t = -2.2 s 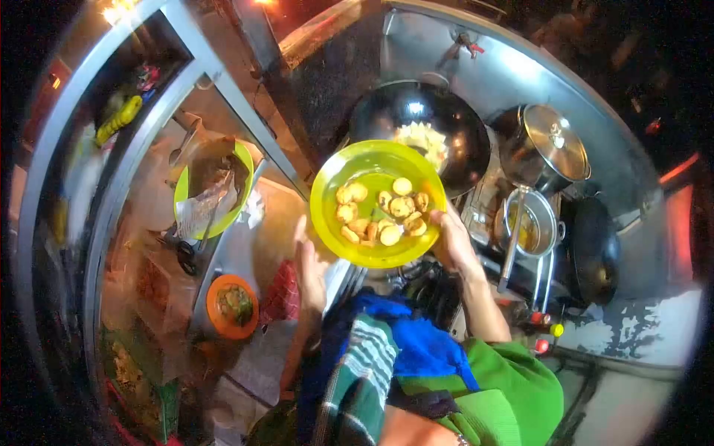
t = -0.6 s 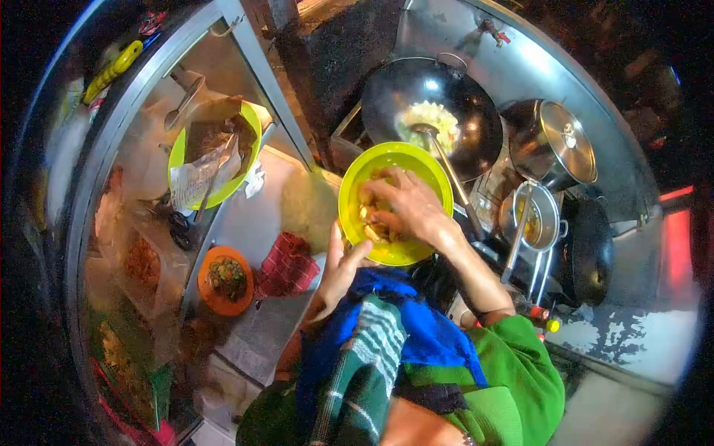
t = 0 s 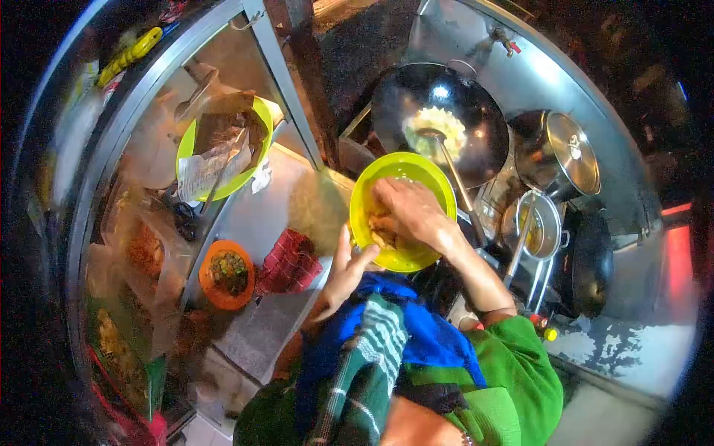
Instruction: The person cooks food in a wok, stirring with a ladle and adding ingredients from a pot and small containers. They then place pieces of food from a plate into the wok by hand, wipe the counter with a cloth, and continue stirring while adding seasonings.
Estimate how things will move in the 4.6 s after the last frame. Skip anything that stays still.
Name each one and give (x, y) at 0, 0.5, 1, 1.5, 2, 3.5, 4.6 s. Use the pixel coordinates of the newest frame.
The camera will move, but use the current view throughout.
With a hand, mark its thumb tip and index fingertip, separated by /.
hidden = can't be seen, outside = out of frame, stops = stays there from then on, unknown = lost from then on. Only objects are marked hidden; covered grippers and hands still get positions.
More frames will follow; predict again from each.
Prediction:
yellow-green plastic plate: (403, 212) (403, 214) (398, 210) (351, 212) (344, 205) (344, 207) (363, 199)
long-handled metal ladle: (456, 178) (456, 178) (456, 178) (456, 178) (466, 164) (465, 171) (465, 177)
handful of round food slices: (383, 214) (382, 216) (387, 197) (470, 140) hidden hidden hidden
left hand: (377, 246)/(363, 218) (375, 246)/(364, 219) (371, 241)/(360, 216) (327, 251)/(313, 227) (320, 243)/(305, 220) (324, 248)/(306, 225) (348, 241)/(328, 220)
right hand: (382, 222)/(381, 195) (381, 229)/(377, 207) (389, 208)/(390, 186) (471, 139)/(476, 129) (470, 219)/(479, 196) (470, 219)/(478, 199) (390, 229)/(388, 215)

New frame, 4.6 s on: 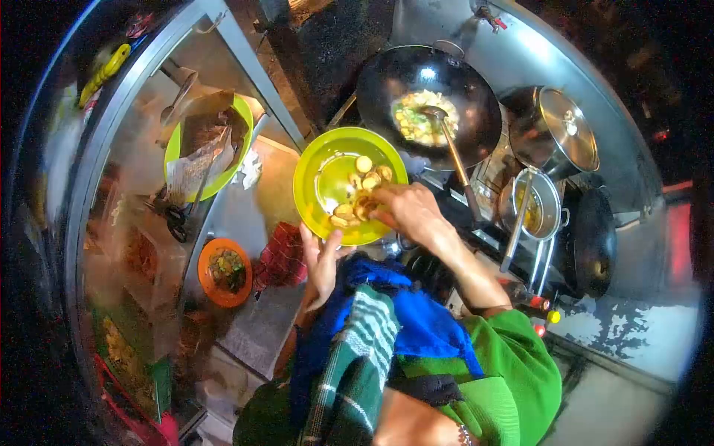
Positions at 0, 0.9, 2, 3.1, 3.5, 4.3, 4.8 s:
yellow-green plastic plate: (350, 186) (352, 185) (359, 187) (357, 189) (356, 188) (353, 185) (316, 198)
handful of round food slices: (364, 205) (354, 207) (354, 211) (367, 199) (368, 199) (381, 174) hidden
left hand: (337, 231)/(316, 211) (337, 229)/(320, 209) (343, 230)/(327, 209) (339, 228)/(323, 208) (339, 229)/(324, 208) (335, 228)/(322, 208) (296, 249)/(280, 228)
right hand: (378, 215)/(376, 201) (369, 220)/(354, 209) (369, 220)/(350, 209) (371, 216)/(364, 198) (368, 213)/(362, 194) (383, 186)/(378, 167) (464, 193)/(472, 167)

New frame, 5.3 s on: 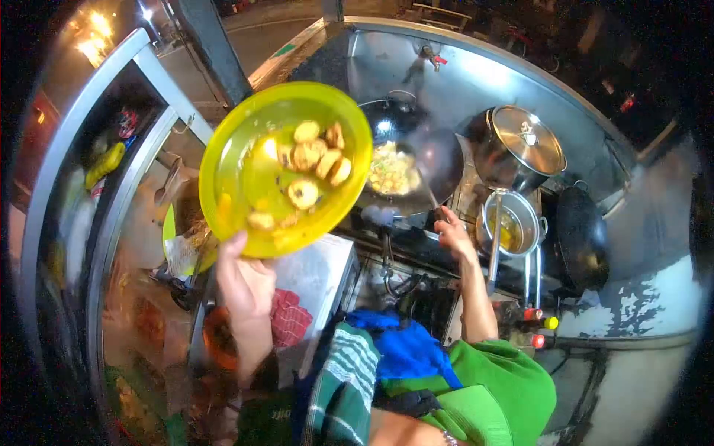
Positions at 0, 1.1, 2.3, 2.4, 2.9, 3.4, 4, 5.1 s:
yellow-green plastic plate: (286, 168) (105, 54) hidden hidden hidden hidden hidden hidden
long-handled metal ladle: (431, 194) (411, 205) stops
red checked cloth: (287, 318) hidden (281, 316) (285, 317) (344, 264) (324, 295) (270, 411) (287, 332)
right hand: (438, 223)/(442, 210) (436, 235)/(436, 217) (380, 243)/(374, 227) (369, 254)/(362, 238) (334, 271)/(328, 272) (318, 326)/(311, 318) (329, 292)/(321, 285) (421, 238)/(424, 217)

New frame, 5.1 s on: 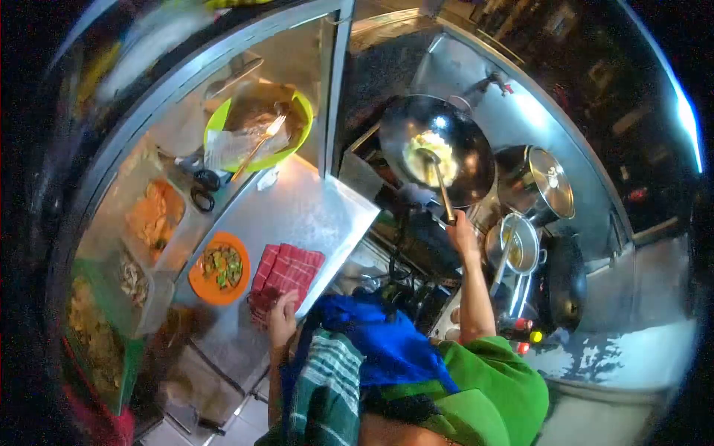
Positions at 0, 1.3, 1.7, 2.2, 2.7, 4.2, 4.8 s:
long-handled metal ladle: (443, 192) (453, 176) (462, 197) (461, 180) (452, 180) (449, 188) (441, 182)
left hand: (290, 301)/(295, 293) (288, 289)/(281, 282) stops
right hand: (447, 227)/(456, 210) (460, 201)/(458, 187) (479, 225)/(479, 210) (466, 190)/(466, 186) (471, 211)/(472, 195) (459, 206)/(458, 202) (458, 215)/(459, 194)

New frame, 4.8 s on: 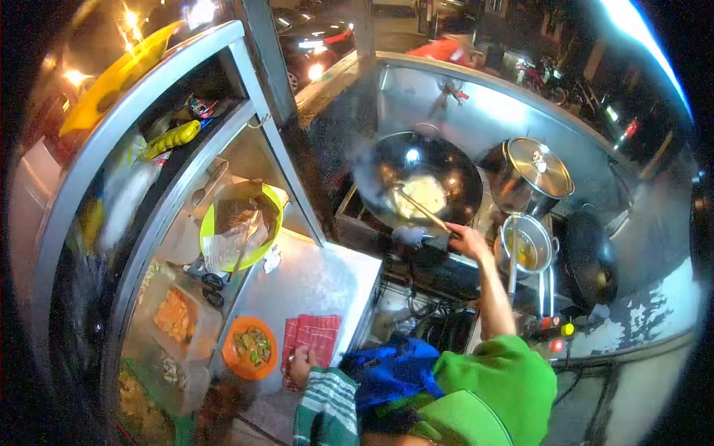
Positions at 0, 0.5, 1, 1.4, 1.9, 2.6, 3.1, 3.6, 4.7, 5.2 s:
long-handled metal ladle: (428, 215) (452, 221) (453, 216) (438, 212) (465, 212) (450, 210) (464, 224) (457, 220) (460, 224) (467, 228)
left hand: (312, 353)/(305, 350) (310, 350)/(304, 348) (311, 351)/(307, 349) (313, 344)/(304, 347) (313, 353)/(304, 343) (347, 292)/(343, 284) (414, 207)/(406, 189) (423, 200)/(416, 180) (420, 204)/(415, 187) (440, 202)/(466, 176)
right hand: (452, 242)/(447, 221) (472, 247)/(472, 233) (456, 231)/(455, 225) (448, 241)/(450, 231) (460, 238)/(467, 229) (457, 242)/(459, 231) (482, 263)/(475, 252) (481, 269)/(472, 256) (487, 281)/(479, 267) (478, 274)/(479, 260)

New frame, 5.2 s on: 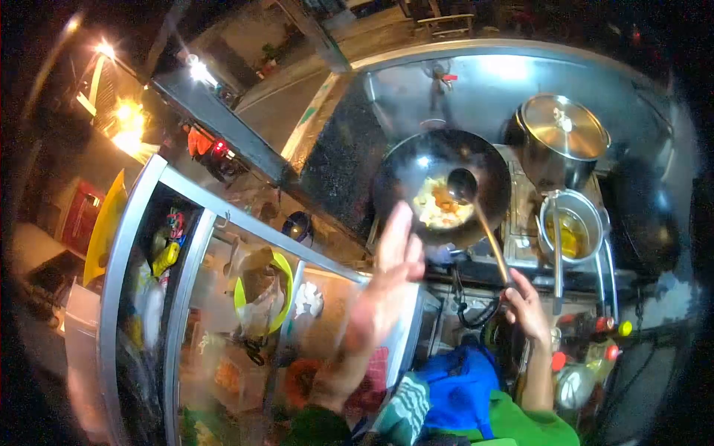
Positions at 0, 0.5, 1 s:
long-handled metal ladle: (490, 237) (470, 208) (474, 227)
left hand: (376, 282)/(412, 231) (364, 376)/(384, 344) (376, 369)/(368, 363)
right hand: (509, 290)/(511, 271) (483, 240)/(485, 223) (506, 252)/(492, 234)

